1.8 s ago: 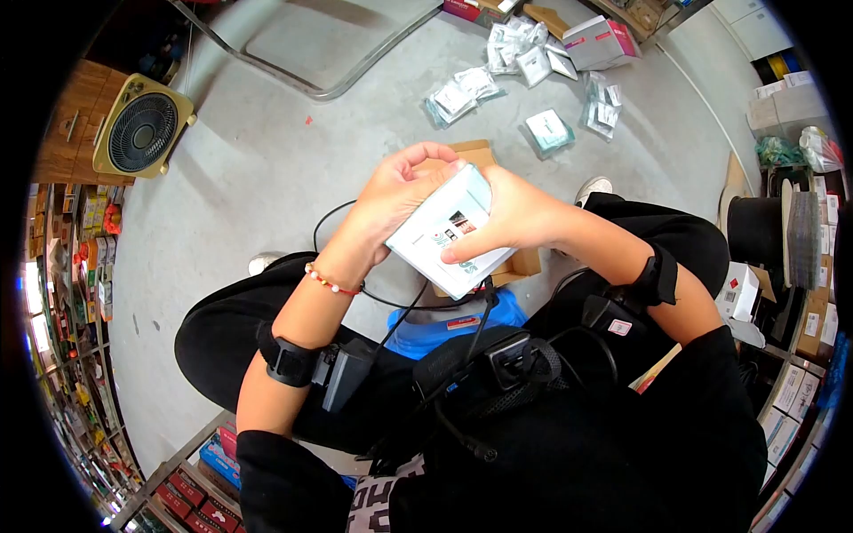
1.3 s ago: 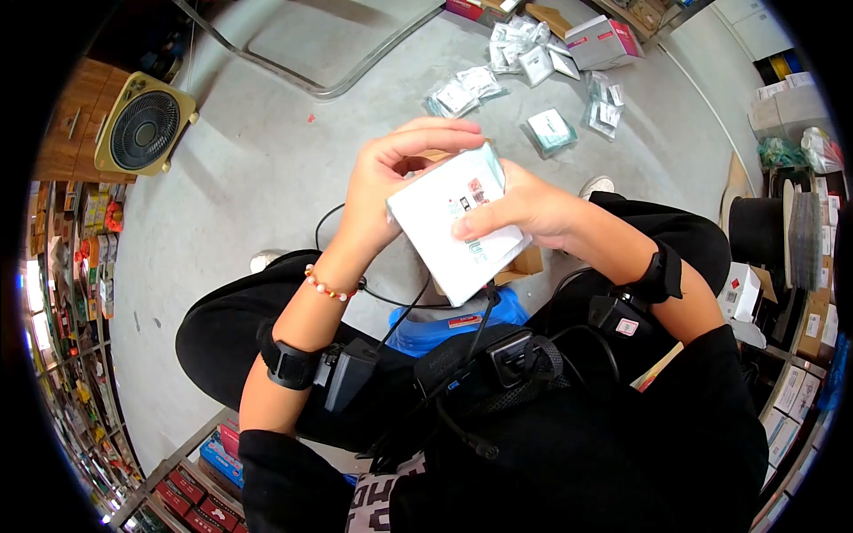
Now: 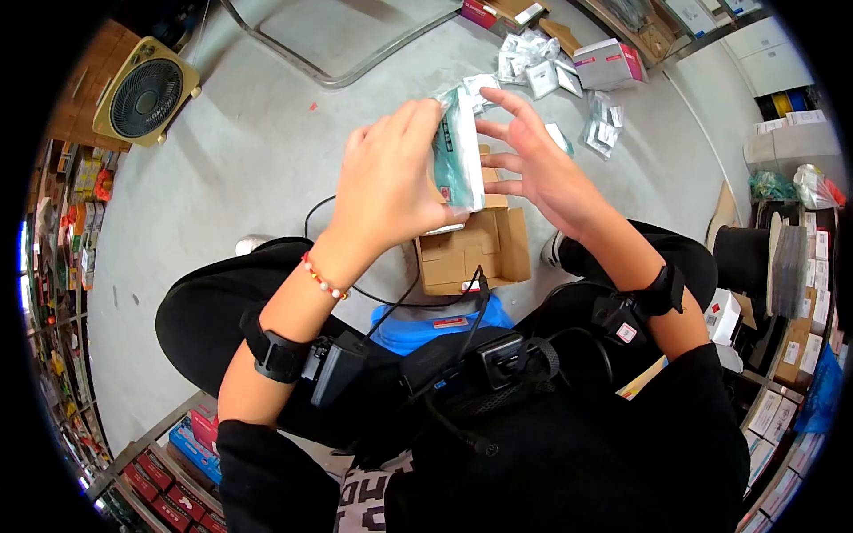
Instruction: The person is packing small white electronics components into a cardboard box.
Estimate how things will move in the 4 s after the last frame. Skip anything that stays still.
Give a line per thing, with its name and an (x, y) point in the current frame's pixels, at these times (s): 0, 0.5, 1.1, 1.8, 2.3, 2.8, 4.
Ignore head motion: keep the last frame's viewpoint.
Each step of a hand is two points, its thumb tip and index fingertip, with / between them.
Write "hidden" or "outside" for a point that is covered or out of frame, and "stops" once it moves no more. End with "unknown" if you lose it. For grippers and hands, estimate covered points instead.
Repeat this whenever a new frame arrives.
white component in a clear and teal bag: (458, 151) (490, 195) (488, 198) (457, 237) (469, 227) (474, 221) (470, 219)
left hand: (458, 200)/(444, 115) (451, 214)/(485, 155) (452, 229)/(476, 157) (437, 291)/(479, 208) (443, 223)/(462, 157) (435, 214)/(458, 174) (446, 213)/(467, 182)
right hand: (512, 120)/(484, 106) (509, 120)/(455, 143) (500, 134)/(466, 129) (501, 238)/(478, 217) (492, 218)/(484, 209) (485, 223)/(481, 217) (481, 229)/(485, 218)

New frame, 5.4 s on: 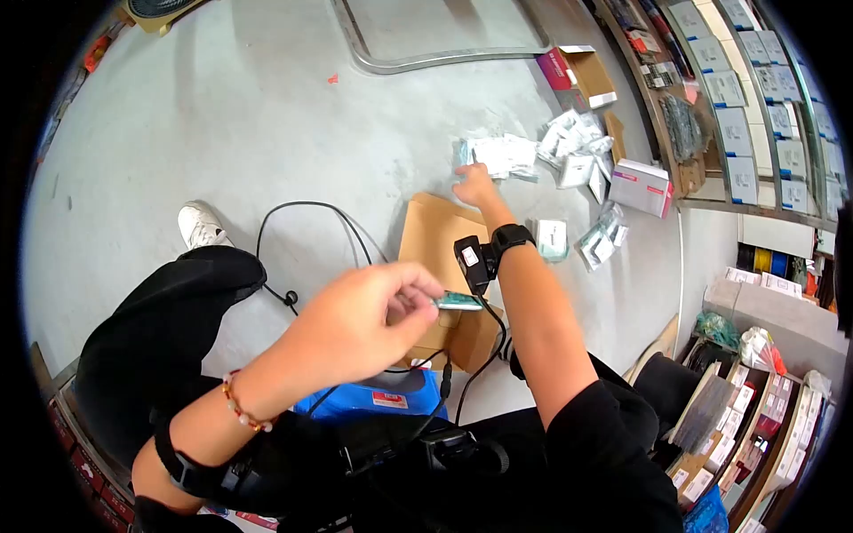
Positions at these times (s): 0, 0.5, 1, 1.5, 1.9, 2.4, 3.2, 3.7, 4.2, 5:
white component in a clear and teal bag: (480, 155) (512, 149) (681, 234) (590, 393) (598, 356) (585, 317) (595, 357) (614, 360) (606, 343) (571, 351)
left hand: (432, 313)/(435, 300) (402, 288)/(410, 277) (549, 377)/(562, 295) (566, 513)/(606, 424) (592, 470)/(630, 360) (593, 434)/(604, 312) (608, 390)/(639, 326) (592, 389)/(611, 376) (613, 391)/(603, 392) (634, 346)/(599, 357)
right hand: (455, 185)/(458, 170) (522, 153)/(513, 149) (756, 288)/(745, 273) (695, 387)/(675, 367) (712, 339)/(695, 313) (704, 358)/(677, 320) (680, 371)/(679, 368) (690, 379)/(689, 376) (695, 366)/(685, 350) (672, 404)/(655, 328)

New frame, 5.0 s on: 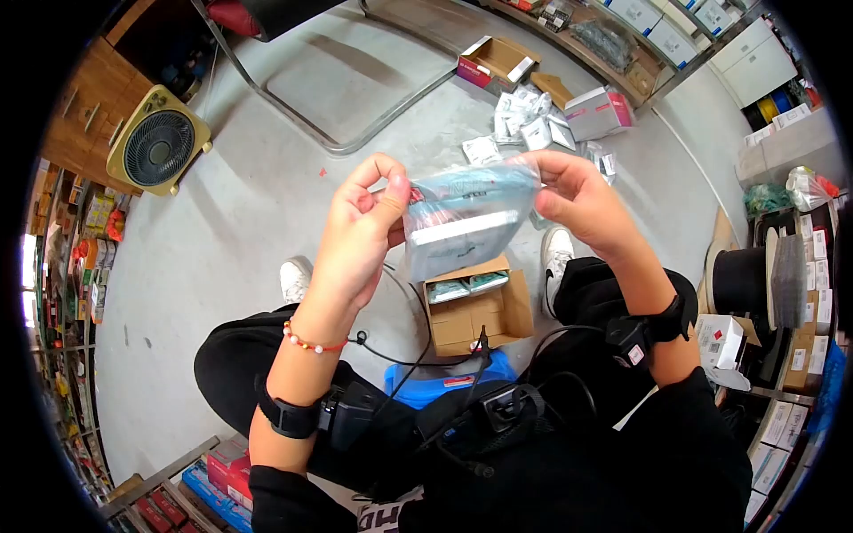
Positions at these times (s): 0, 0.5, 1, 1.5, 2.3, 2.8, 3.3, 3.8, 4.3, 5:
white component in a clear and teal bag: (464, 220) (472, 209) (491, 262) (488, 251) (473, 233) (473, 244) (475, 269) (481, 270) (489, 236) (467, 264)
left hand: (408, 172)/(406, 190) (401, 167)/(406, 187) (509, 266)/(487, 237) (454, 183)/(453, 199) (392, 153)/(396, 187) (390, 165)/(406, 199) (433, 198)/(444, 206) (458, 185)/(461, 178) (416, 219)/(415, 210) (465, 232)/(429, 190)
right hand: (531, 198)/(503, 171) (522, 193)/(533, 195) (504, 239)/(510, 234) (550, 156)/(521, 144) (470, 270)/(462, 215) (468, 298)/(457, 227) (464, 314)/(456, 229) (471, 319)/(460, 255) (483, 276)/(475, 217) (468, 289)/(461, 251)

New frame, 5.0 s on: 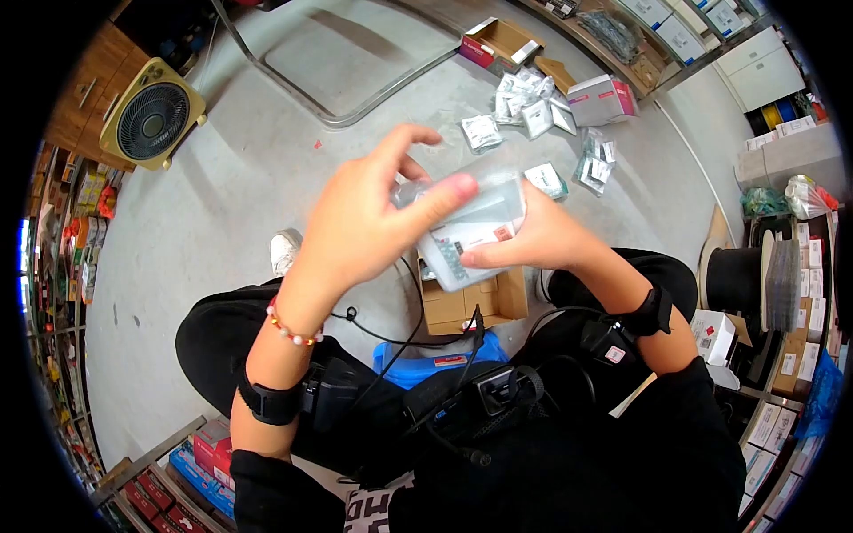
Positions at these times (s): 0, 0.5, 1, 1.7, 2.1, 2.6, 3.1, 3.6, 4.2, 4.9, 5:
white component in a clear and teal bag: (469, 229) (456, 278) (460, 285) (446, 305) (462, 260) (485, 221) (449, 213) (435, 239) (478, 287) (429, 334) (388, 369)
left hand: (471, 189)/(432, 149) (482, 203)/(446, 221) (478, 188)/(485, 222) (478, 209)/(474, 209) (440, 152)/(489, 180) (502, 280)/(485, 145) (463, 219)/(461, 160) (371, 181)/(474, 178) (460, 239)/(512, 247) (484, 265)/(488, 259) (477, 264)/(465, 234)
right hand: (469, 256)/(461, 217) (465, 309)/(441, 270) (480, 317)/(446, 268) (456, 305)/(433, 261) (471, 247)/(439, 230) (507, 194)/(464, 185) (513, 186)/(469, 232) (520, 212)/(511, 172) (503, 243)/(495, 232) (486, 266)/(475, 239) (478, 264)/(472, 247)

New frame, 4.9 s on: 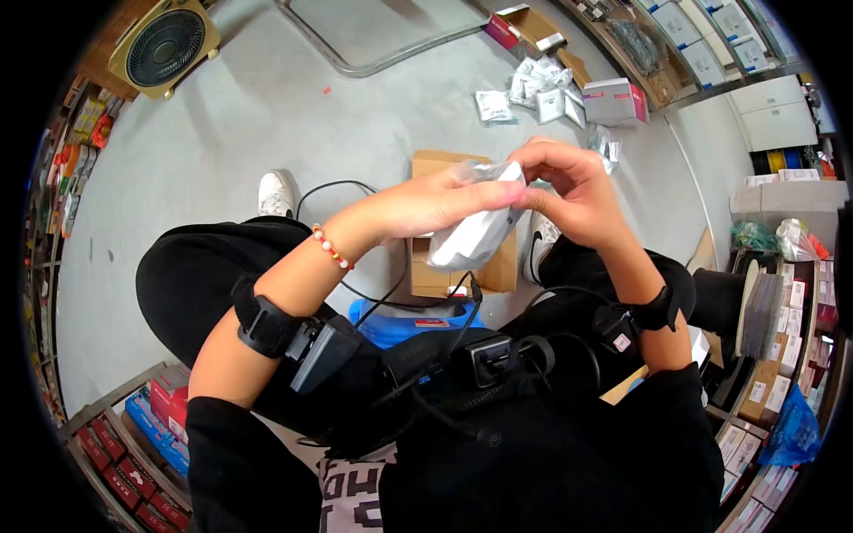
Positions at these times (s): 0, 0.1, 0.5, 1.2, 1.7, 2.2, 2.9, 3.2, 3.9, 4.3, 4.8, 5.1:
white component in a clear and teal bag: (476, 220) (443, 230) (358, 295) (346, 263) (337, 238) (390, 237) (414, 258) (417, 259) (415, 243) (426, 235) stops
left hand: (520, 185)/(506, 201) (504, 193)/(482, 176) outside/(348, 16) (361, 40)/(348, 64) (365, 71)/(345, 60) (364, 83)/(341, 70) (373, 88)/(353, 80) (388, 86)/(371, 75) (390, 92)/(381, 77) (391, 92)/(381, 80) unknown
right hand: (511, 199)/(504, 169) (499, 201)/(495, 181) (447, 262)/(436, 252) (431, 255)/(424, 247) (484, 176)/(490, 171) (439, 267)/(447, 261) (446, 262)/(447, 275) (440, 255)/(442, 272) (430, 247)/(423, 259) (442, 240)/(429, 244) (445, 236)/(431, 241) (449, 229)/(433, 239)

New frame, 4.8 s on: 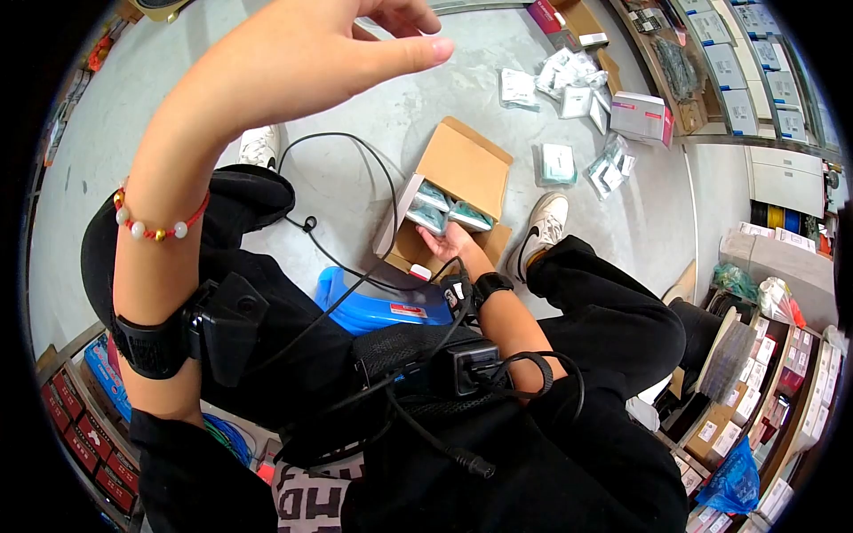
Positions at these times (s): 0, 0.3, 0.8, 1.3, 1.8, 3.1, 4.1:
white component in a clear and teal bag: (426, 217) (426, 217) (425, 218) (422, 217) (425, 220) (411, 218) (421, 200)
right hand: (438, 214)/(422, 217) (444, 208)/(425, 215) (437, 214)/(428, 217) (429, 210)/(419, 216) (436, 211)/(420, 231) (406, 231)/(392, 221) (395, 223)/(391, 223)

